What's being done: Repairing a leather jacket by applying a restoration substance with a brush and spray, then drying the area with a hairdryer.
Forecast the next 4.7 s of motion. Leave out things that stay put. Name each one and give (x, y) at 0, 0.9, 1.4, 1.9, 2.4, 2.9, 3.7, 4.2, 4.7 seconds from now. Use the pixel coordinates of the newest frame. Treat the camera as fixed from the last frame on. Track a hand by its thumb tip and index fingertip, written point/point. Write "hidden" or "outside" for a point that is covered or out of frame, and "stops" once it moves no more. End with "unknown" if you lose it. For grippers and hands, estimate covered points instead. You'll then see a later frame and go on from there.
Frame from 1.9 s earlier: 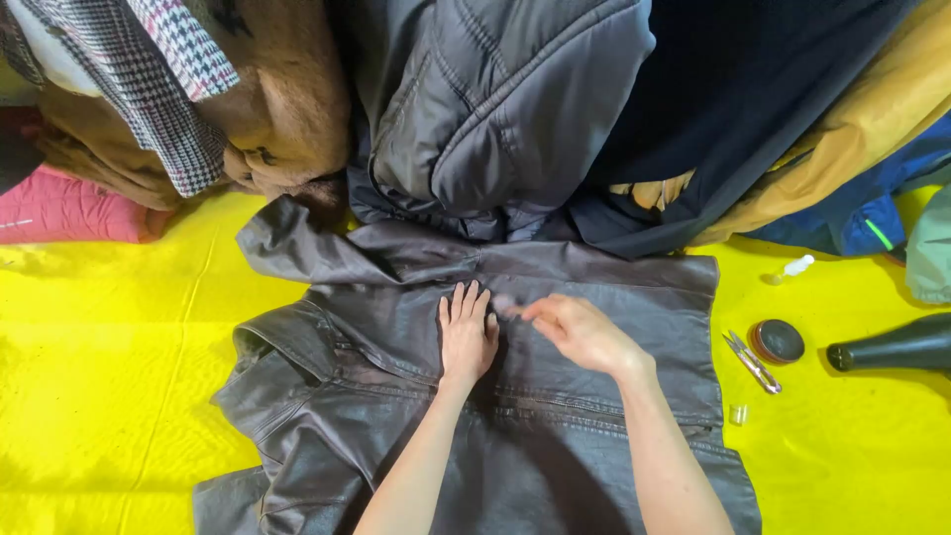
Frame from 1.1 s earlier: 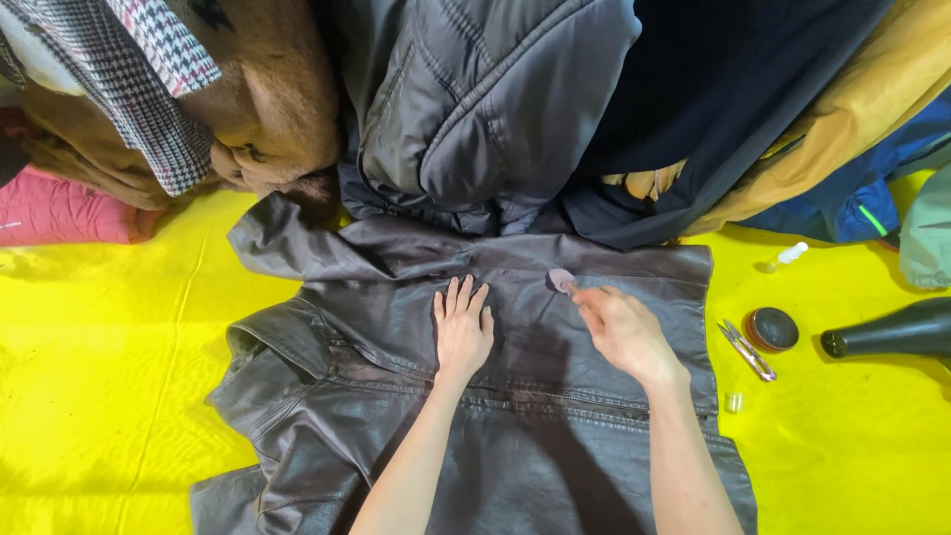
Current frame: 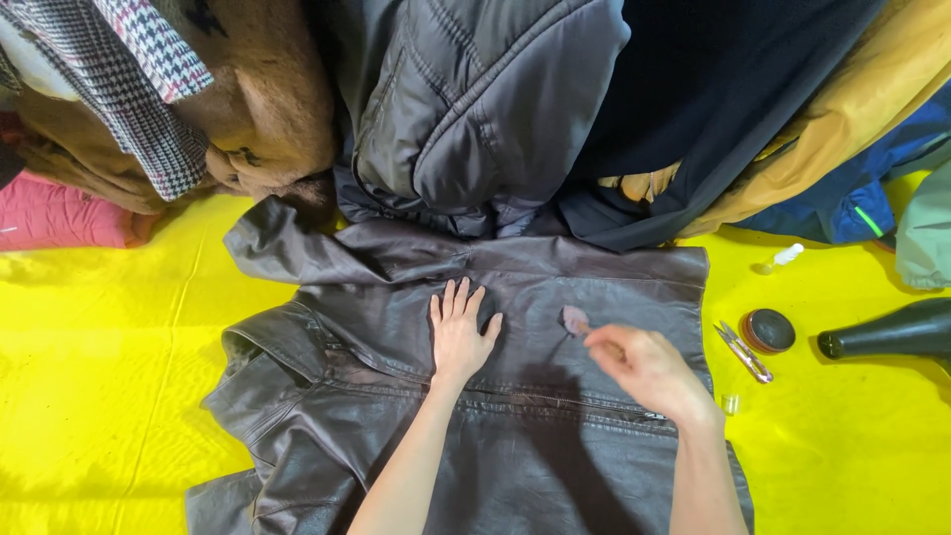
wooden-handled applicator brush: (588, 333) (537, 325) (544, 304) (571, 302) (543, 318) (573, 327) (572, 345) (585, 311) (548, 312)
right hand: (598, 354)/(586, 345) (554, 333)/(541, 328) (556, 313)/(544, 308) (578, 305)/(568, 307) (554, 323)/(542, 320) (582, 336)/(570, 331) (595, 358)/(577, 351) (594, 333)/(577, 322) (571, 344)/(557, 325)

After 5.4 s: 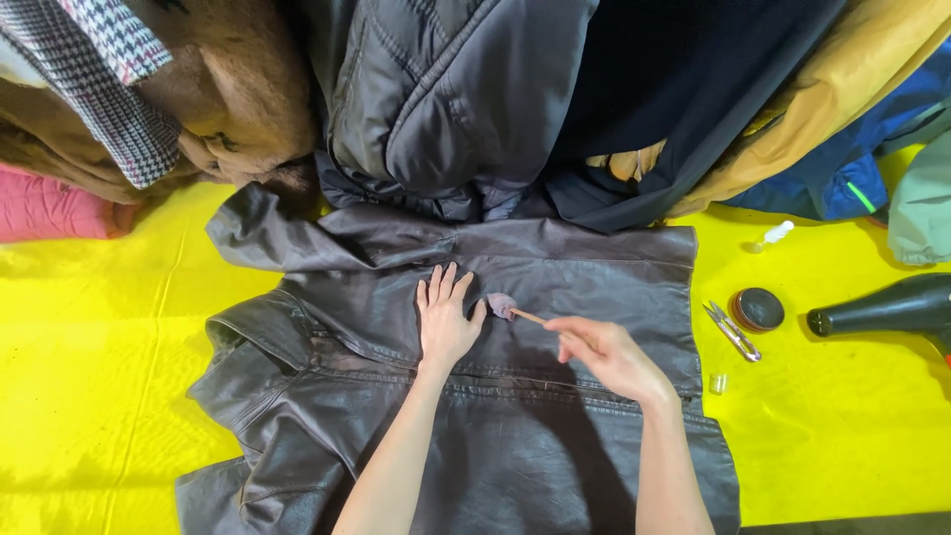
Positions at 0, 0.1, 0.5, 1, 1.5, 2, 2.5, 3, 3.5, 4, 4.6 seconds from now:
wooden-handled applicator brush: (535, 320) (567, 296) (584, 298) (574, 321) (769, 315) (780, 344) (775, 360) stops
small spray bottle with white nozzle: (773, 236) (773, 236) (773, 236) (773, 236) (773, 236) (773, 236) (773, 236) (777, 233) (585, 293) (516, 325) (517, 288)
right hand: (568, 340)/(546, 327) (590, 321)/(574, 303) (608, 324)/(593, 307) (610, 341)/(587, 329) (762, 358)/(755, 341) (781, 389)/(774, 371) (770, 256)/(818, 235) (763, 226)/(780, 232) (577, 305)/(580, 261) (504, 343)/(505, 306) (501, 300)/(513, 269)

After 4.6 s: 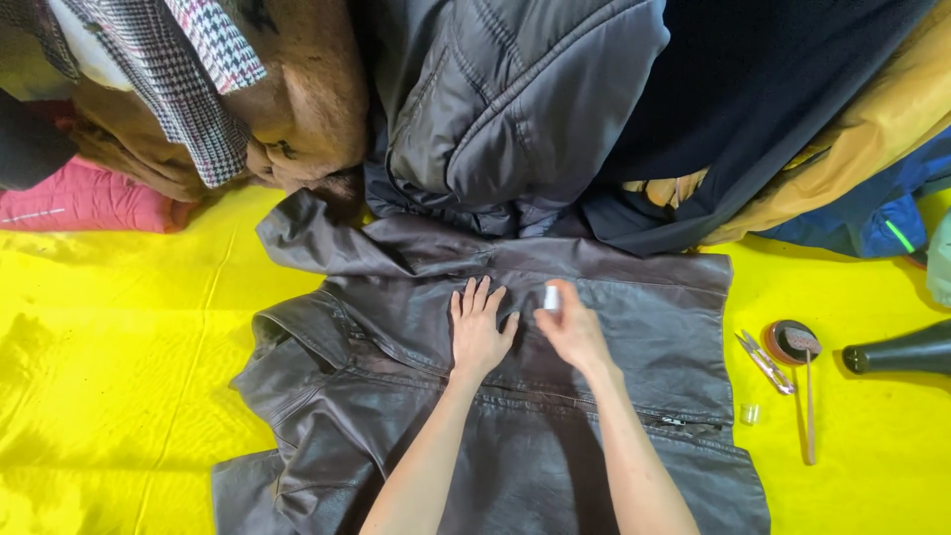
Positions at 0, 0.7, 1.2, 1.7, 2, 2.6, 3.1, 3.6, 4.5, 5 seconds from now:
small spray bottle with white nozzle: (551, 303) (604, 331) (606, 340) (580, 314) (577, 321) (557, 297) (560, 305) (564, 332) (556, 351) (599, 325)
right hand: (534, 314)/(546, 285) (589, 340)/(602, 316) (598, 356)/(599, 325) (566, 326)/(576, 298) (562, 337)/(567, 307) (542, 308)/(550, 283) (548, 317)/(559, 291) (555, 346)/(551, 318) (550, 367)/(543, 336) (585, 339)/(594, 310)

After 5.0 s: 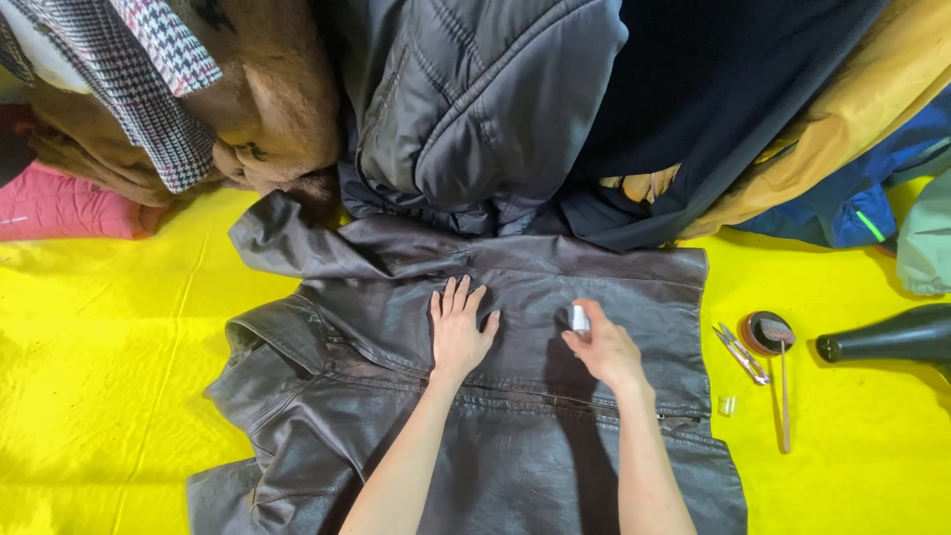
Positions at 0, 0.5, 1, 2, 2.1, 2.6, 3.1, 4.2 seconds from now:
small spray bottle with white nozzle: (580, 322) (535, 295) (527, 304) (538, 344) (537, 354) (547, 349) (566, 359) (515, 331)
right hand: (566, 336)/(575, 307) (521, 310)/(530, 280) (515, 320)/(518, 288) (530, 361)/(523, 327) (531, 370)/(520, 340) (541, 366)/(533, 335) (561, 377)/(551, 346) (508, 350)/(500, 316)

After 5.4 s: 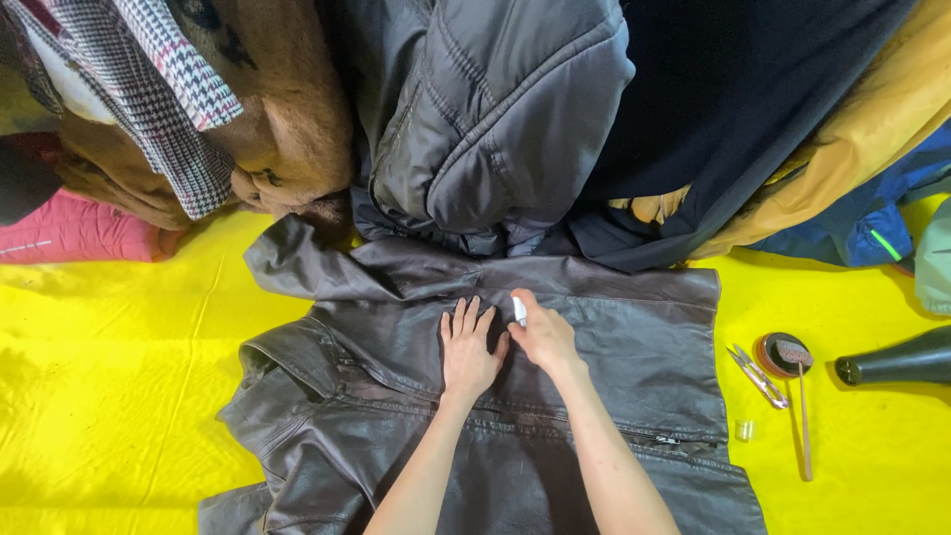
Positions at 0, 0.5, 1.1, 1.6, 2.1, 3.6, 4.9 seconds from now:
small spray bottle with white nozzle: (520, 312) (513, 330) (538, 338) (570, 334) (569, 364) (584, 376) (520, 325)
right hand: (512, 327)/(514, 297) (503, 347)/(502, 315) (528, 356)/(525, 323) (557, 351)/(560, 319) (563, 384)/(555, 349) (579, 393)/(568, 361) (509, 345)/(507, 310)

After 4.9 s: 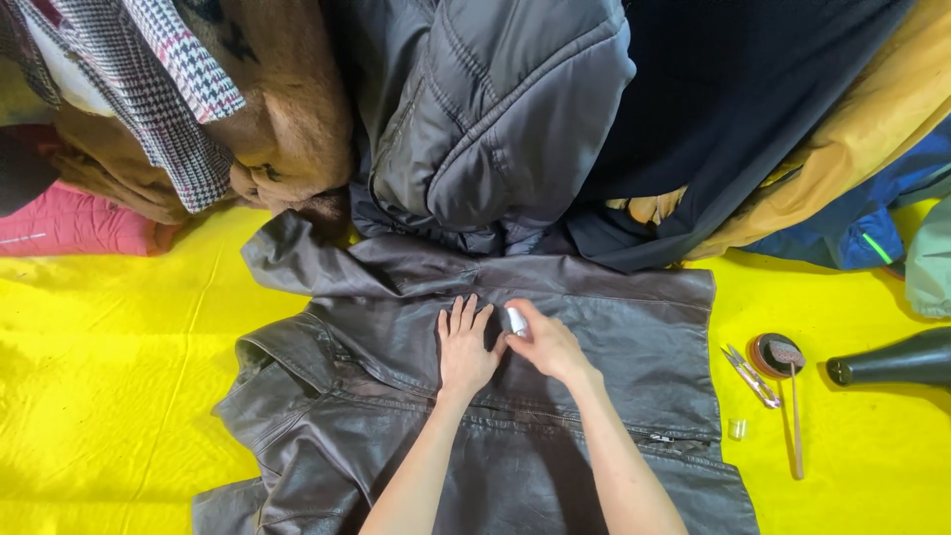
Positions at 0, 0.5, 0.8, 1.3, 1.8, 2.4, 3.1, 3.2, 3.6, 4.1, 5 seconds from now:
small spray bottle with white nozzle: (517, 322) (536, 324) (589, 309) (774, 276) stops
black hairdryer: (909, 361) (909, 361) (909, 361) (909, 361) (909, 361) (909, 361) (909, 361) (909, 361) (909, 361) (909, 361) outside
left hand: (505, 335)/(490, 309) (506, 334)/(491, 310) (507, 333)/(490, 310) (508, 333)/(491, 309) (508, 329)/(493, 306) (509, 328)/(494, 305) (496, 329)/(489, 300) (499, 326)/(500, 298) (533, 341)/(530, 320) (536, 346)/(523, 310) (543, 347)/(527, 310)
right hand: (506, 342)/(505, 307) (525, 341)/(527, 307) (581, 326)/(589, 289) (755, 275)/(775, 271) (748, 281)/(786, 272) (762, 265)/(826, 221) (504, 357)/(524, 318) (504, 359)/(526, 321) (519, 371)/(537, 324) (935, 389)/outside outside

